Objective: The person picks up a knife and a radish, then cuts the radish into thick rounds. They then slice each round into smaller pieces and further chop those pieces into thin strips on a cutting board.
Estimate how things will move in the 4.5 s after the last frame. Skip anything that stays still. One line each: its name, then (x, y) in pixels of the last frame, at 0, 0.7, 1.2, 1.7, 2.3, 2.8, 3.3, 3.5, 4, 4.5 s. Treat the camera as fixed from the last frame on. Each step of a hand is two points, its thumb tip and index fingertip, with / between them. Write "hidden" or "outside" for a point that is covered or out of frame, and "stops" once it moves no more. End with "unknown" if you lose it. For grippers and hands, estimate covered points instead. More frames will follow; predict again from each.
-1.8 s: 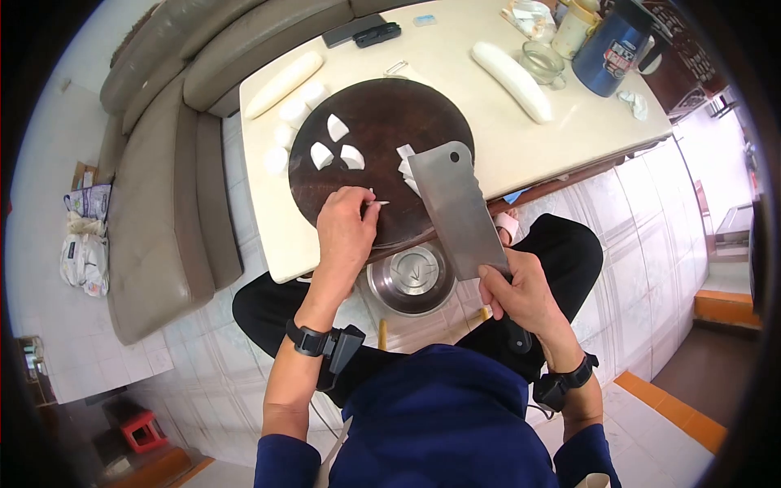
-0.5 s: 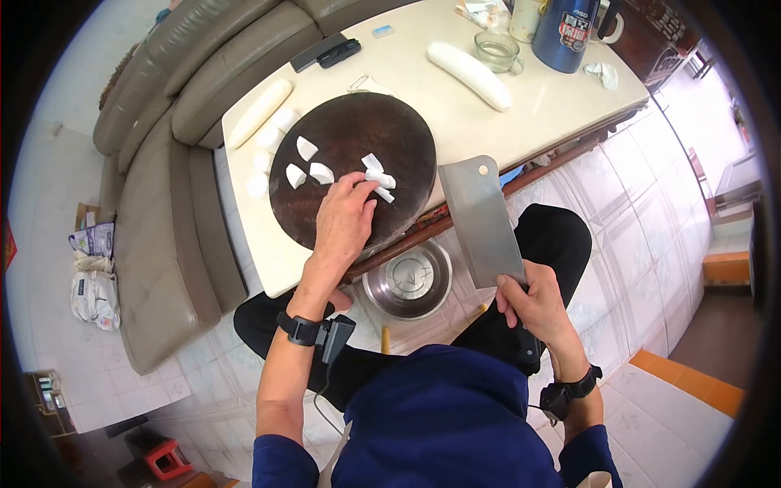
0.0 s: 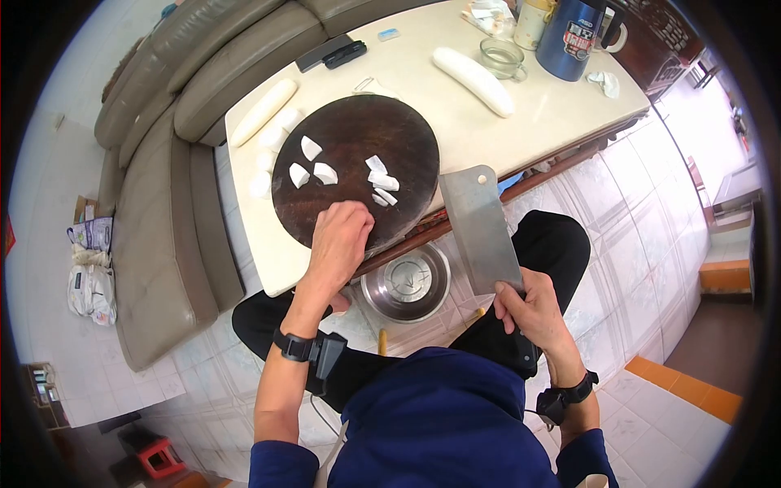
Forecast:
steel cleaver with black handle: (482, 232) (444, 225) (388, 243) (379, 253) (381, 235) (385, 243) (359, 234) (380, 221) (435, 228) (460, 237)
small narrow radish slice: hidden (373, 234) (366, 235) (367, 236) (365, 234) (366, 233) (368, 235) (365, 236) (366, 249) (389, 285)
left hand: (368, 227)/(369, 219) (372, 240)/(369, 230) (368, 261)/(364, 238) (368, 262)/(363, 240) (368, 263)/(364, 235) (365, 259)/(365, 236) (364, 260)/(363, 237) (362, 258)/(359, 238) (365, 255)/(365, 243) (384, 284)/(382, 280)
right hand: (499, 286)/(497, 298) (470, 279)/(473, 291) (434, 284)/(443, 283) (427, 306)/(428, 294) (420, 283)/(431, 281) (431, 292)/(438, 288) (409, 280)/(414, 275) (420, 269)/(434, 271) (463, 278)/(457, 285) (485, 288)/(483, 301)

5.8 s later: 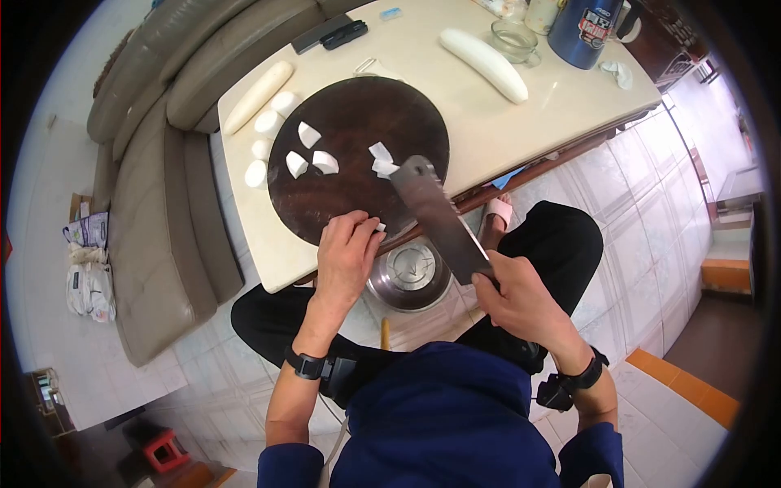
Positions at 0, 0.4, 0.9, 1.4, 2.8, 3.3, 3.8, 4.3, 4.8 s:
steel cleaver with black handle: (442, 221) (372, 234) (367, 231) (361, 222) (356, 223) (372, 190) (426, 192) (407, 223) (422, 225)
long narrow radish slice: (379, 227) (374, 225) (376, 225) (375, 227) (376, 229) (370, 228) (377, 240) (376, 250) (376, 261)
left hand: (378, 238)/(375, 220) (377, 250)/(371, 233) (378, 253)/(371, 237) (381, 251)/(374, 234) (379, 251)/(374, 235) (371, 248)/(361, 226) (376, 250)/(373, 229) (355, 237)/(358, 233) (353, 253)/(372, 240)
right hand: (477, 276)/(485, 281) (444, 273)/(446, 265) (436, 269)/(434, 257) (429, 266)/(430, 257) (425, 261)/(425, 252) (422, 237)/(432, 241) (457, 236)/(457, 256) (443, 266)/(448, 285) (449, 278)/(451, 293)

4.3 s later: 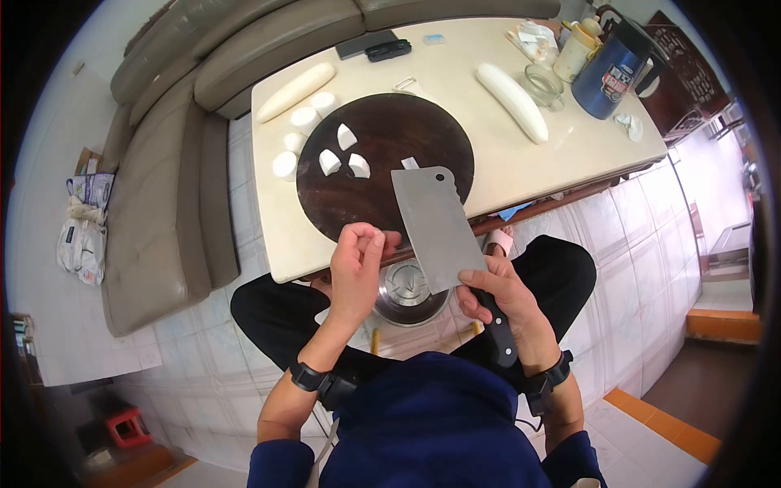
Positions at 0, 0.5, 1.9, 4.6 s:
steel cleaver with black handle: (438, 231) (447, 237) (503, 232) (495, 232)
flat white radish slice: hidden hidden (425, 189) (387, 233)
left hand: (383, 238)/(386, 235) (376, 254)/(394, 245) (413, 198)/(419, 184) (390, 241)/(390, 226)
right hand: (465, 274)/(467, 291) (465, 286)/(465, 301) (510, 281)/(507, 295) (503, 279)/(501, 293)

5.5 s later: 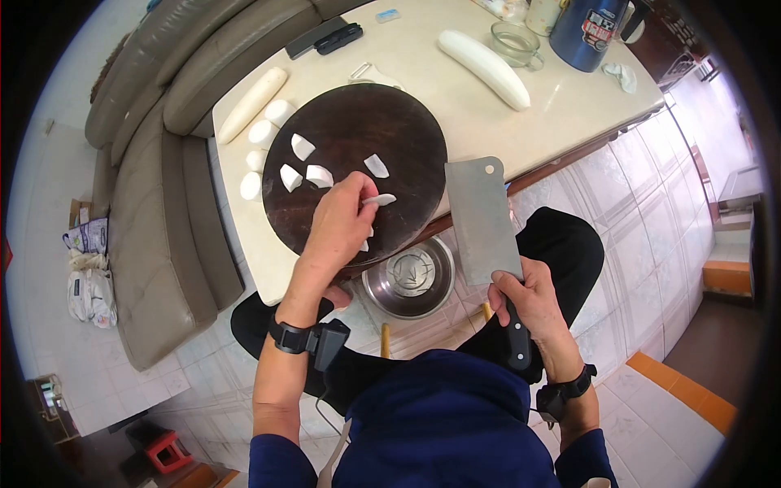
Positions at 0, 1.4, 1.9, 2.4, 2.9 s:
steel cleaver with black handle: (483, 222) (444, 202) (464, 220) (471, 229) (457, 212)
flat white radish slice: (376, 166) (376, 166) (388, 157) (376, 202) (376, 205)
flat white radish slice: (379, 200) (366, 217) stops
left hand: (373, 203)/(369, 195) (356, 196)/(357, 178) (379, 171)/(382, 161) (366, 199)/(384, 195) (365, 205)/(378, 197)
right hand: (496, 274)/(493, 291) (471, 264)/(470, 277) (485, 281)/(482, 292) (489, 288)/(486, 297) (481, 275)/(482, 289)

